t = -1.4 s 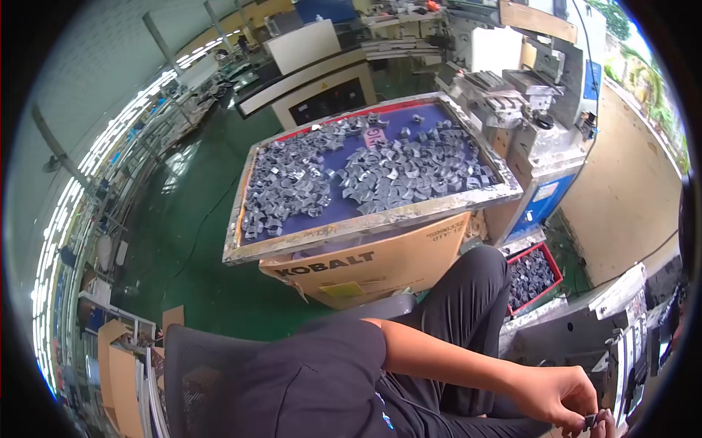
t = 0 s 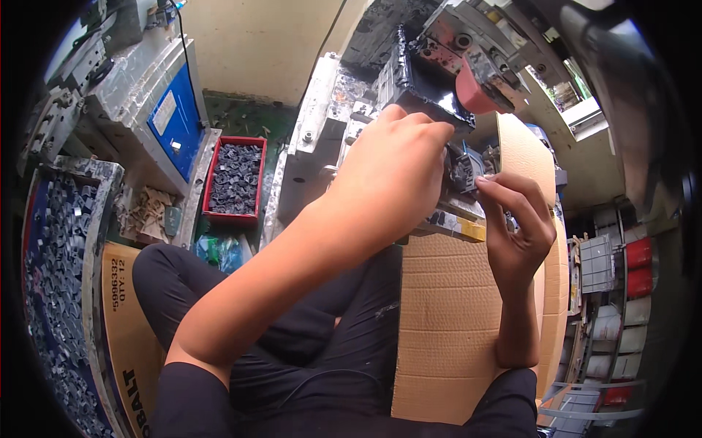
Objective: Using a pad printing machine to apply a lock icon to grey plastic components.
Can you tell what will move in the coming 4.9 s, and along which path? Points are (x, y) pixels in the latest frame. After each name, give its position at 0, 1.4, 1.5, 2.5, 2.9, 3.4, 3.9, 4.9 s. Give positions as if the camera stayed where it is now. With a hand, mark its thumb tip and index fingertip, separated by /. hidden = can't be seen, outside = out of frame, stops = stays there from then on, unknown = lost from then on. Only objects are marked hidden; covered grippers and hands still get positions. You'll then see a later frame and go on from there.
grey plastic component: (469, 173) (480, 201) (481, 201) (465, 162) stops
left hand: (436, 154)/(442, 132) (434, 168)/(436, 156) (436, 168)/(439, 155) (431, 171)/(430, 159) (434, 163)/(443, 144) (433, 165)/(437, 141) (430, 161)/(432, 139) (429, 163)/(431, 143)
right hand: (482, 193)/(484, 180) (487, 213)/(486, 205) (488, 212)/(487, 204) (482, 185)/(477, 165) (464, 209)/(470, 172) (458, 222)/(469, 182) (452, 226)/(471, 183) (459, 221)/(471, 183)

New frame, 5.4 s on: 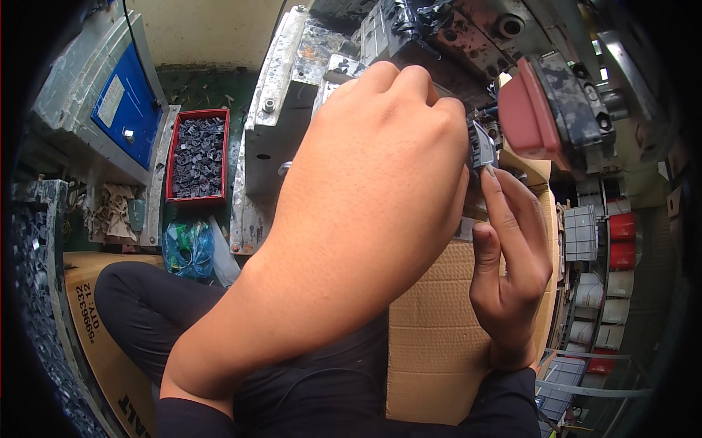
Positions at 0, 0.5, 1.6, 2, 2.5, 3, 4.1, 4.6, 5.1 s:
grey plastic component: (483, 147) (482, 148) (423, 286) (332, 396) (343, 400) (344, 395) (100, 329) hidden hidden
left hand: (439, 148)/(441, 118) (436, 147)/(439, 120) (411, 330)/(391, 226) (324, 437)/(334, 379) (330, 437)/(346, 381) (326, 425)/(346, 376) (110, 362)/(87, 304) unknown
right hand: (470, 222)/(487, 174) (470, 223)/(487, 173) (470, 209)/(482, 182) (350, 387)/(372, 371) (349, 393)/(377, 377) (346, 393)/(376, 376) (385, 343)/(388, 327) (417, 314)/(417, 299) (510, 288)/(505, 281)

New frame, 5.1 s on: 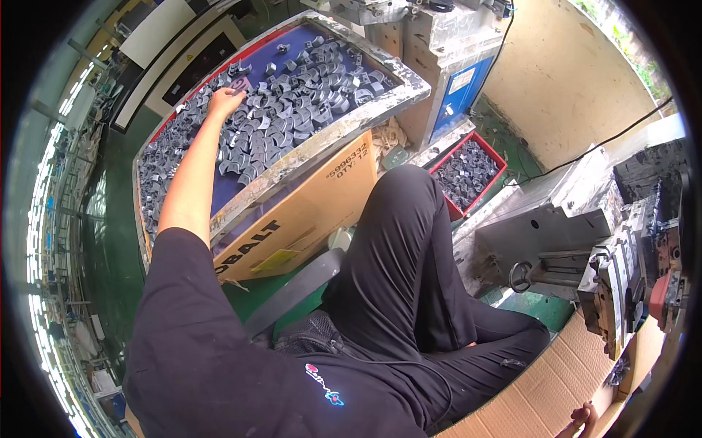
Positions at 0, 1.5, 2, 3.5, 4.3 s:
grey plastic component: hidden (604, 399) (592, 358) (632, 325) (629, 323)
left hand: (246, 93)/(233, 91) (536, 183)/(552, 181) (588, 358)/(596, 345) (632, 283)/(641, 269) (632, 281)/(645, 260)
right hand: (586, 407)/(585, 403) (596, 400)/(614, 393) (576, 376)/(596, 373) (622, 343)/(632, 335) (622, 344)/(628, 334)

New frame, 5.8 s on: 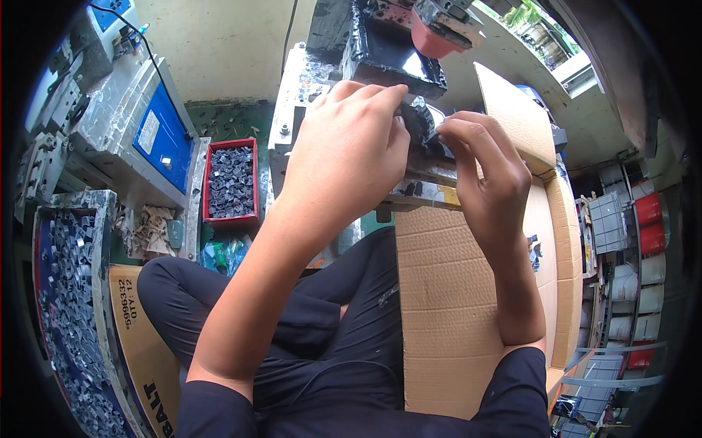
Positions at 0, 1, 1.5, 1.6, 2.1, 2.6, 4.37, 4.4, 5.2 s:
grey plastic component: (435, 125) (434, 127) (430, 126) (432, 126) (433, 126) (437, 127) (350, 336) (350, 340) (339, 336)
left hand: (396, 123)/(397, 90) (405, 126)/(419, 108) (408, 126)/(405, 101) (409, 127)/(404, 101) (409, 130)/(394, 127) (407, 141)/(395, 128) (342, 351)/(354, 307) (341, 354)/(353, 312) (327, 348)/(337, 307)
right hand: (452, 141)/(451, 129) (460, 189)/(441, 140) (457, 194)/(441, 143) (458, 195)/(442, 144) (462, 197)/(442, 144) (463, 198)/(445, 145) (362, 339)/(374, 319) (362, 344)/(372, 323) (357, 352)/(369, 322)

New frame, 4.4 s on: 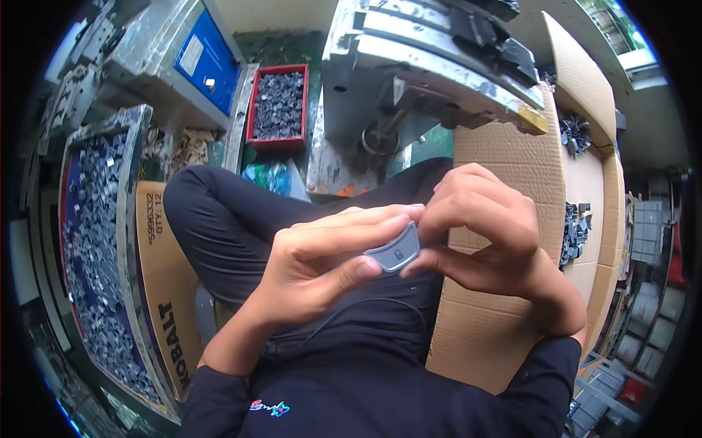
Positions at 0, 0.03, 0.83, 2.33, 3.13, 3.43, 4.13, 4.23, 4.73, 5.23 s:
grey plastic component: (395, 252) (393, 257) (381, 252) hidden hidden hidden hidden hidden hidden hidden
grey plastic component: hidden hidden hidden hidden (572, 183) (574, 132) (499, 39) stops
left hand: (381, 270)/(404, 216) (379, 274)/(403, 223) (364, 263)/(383, 218) (316, 205)/(312, 201) (315, 153)/(321, 145) outside (469, 28)/(463, 16) (468, 26)/(461, 16) (473, 31)/(468, 14) (487, 52)/(479, 18)
right hand: (407, 260)/(426, 233) (405, 266)/(423, 238) (398, 276)/(418, 239) (556, 193)/(563, 197) (572, 188)/(573, 174) (576, 149)/(580, 124) (517, 61)/(510, 42) (518, 60)/(510, 41) (511, 60)/(506, 49) (523, 57)/(511, 37)

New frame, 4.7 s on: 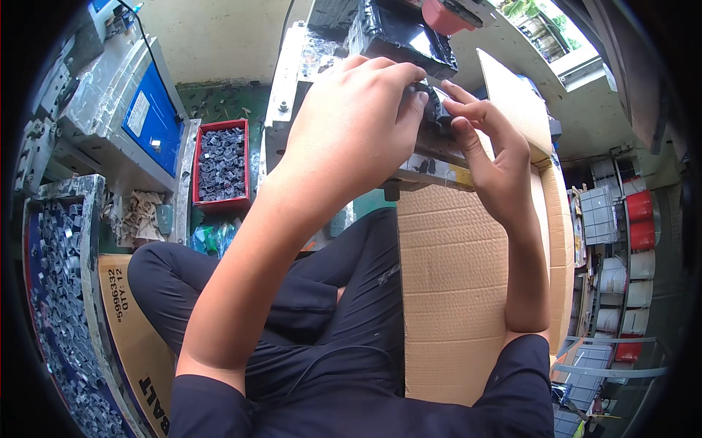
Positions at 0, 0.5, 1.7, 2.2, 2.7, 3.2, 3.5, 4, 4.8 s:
grey plastic component: (437, 99) (441, 101) (442, 105) (441, 105) (435, 107) (442, 105) (445, 96) (432, 169) (350, 326)
left hand: (416, 99)/(411, 78) (428, 118)/(421, 81) (425, 120)/(407, 83) (424, 120)/(407, 83) (425, 120)/(408, 82) (434, 119)/(419, 80) (434, 114)/(421, 79) (430, 199)/(436, 132) (334, 334)/(357, 304)
right hand: (450, 122)/(446, 109) (463, 119)/(451, 97) (449, 158)/(451, 126) (452, 153)/(450, 128) (452, 153)/(448, 124) (469, 136)/(456, 113) (458, 128)/(454, 101) (437, 187)/(451, 162) (356, 337)/(387, 301)

